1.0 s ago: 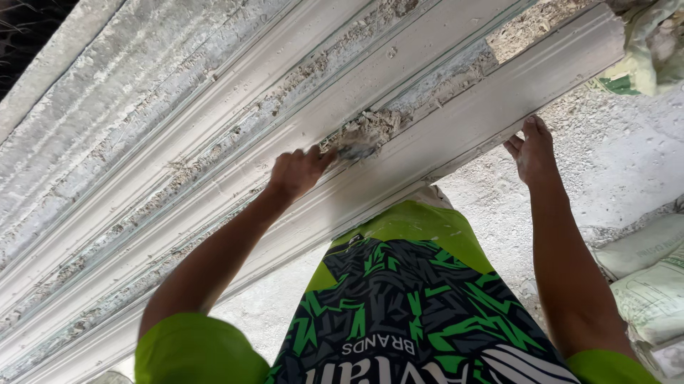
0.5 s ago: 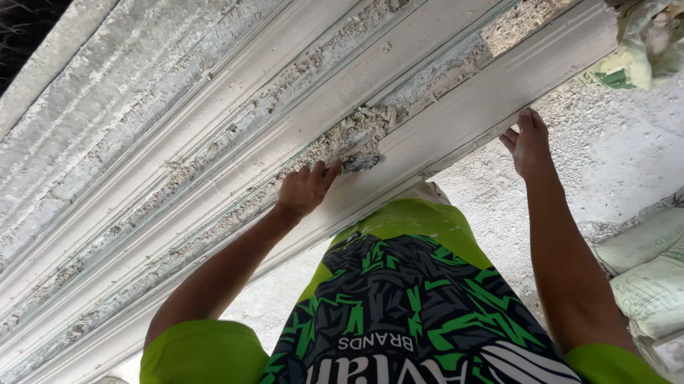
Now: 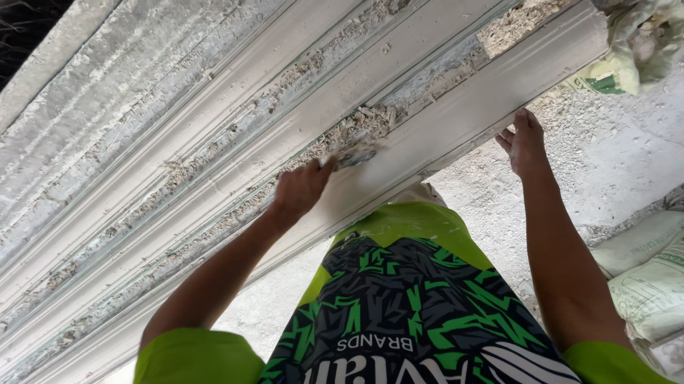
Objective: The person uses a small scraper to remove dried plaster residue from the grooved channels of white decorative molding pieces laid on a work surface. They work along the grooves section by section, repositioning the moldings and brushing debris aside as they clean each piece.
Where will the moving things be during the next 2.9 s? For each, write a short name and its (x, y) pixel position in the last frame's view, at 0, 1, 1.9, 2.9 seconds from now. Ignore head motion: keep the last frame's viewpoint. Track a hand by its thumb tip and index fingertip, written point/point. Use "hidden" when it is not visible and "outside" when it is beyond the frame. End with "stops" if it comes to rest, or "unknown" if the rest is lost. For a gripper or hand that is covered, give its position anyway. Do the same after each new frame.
small metal scraper: (354, 157) (350, 165) (378, 149) (383, 145)
left hand: (327, 171)/(335, 155) (325, 186)/(330, 166) (357, 175)/(362, 153) (359, 165)/(366, 150)
right hand: (518, 101)/(509, 97) (370, 150)/(376, 136) (381, 128)/(388, 130) (386, 119)/(393, 121)

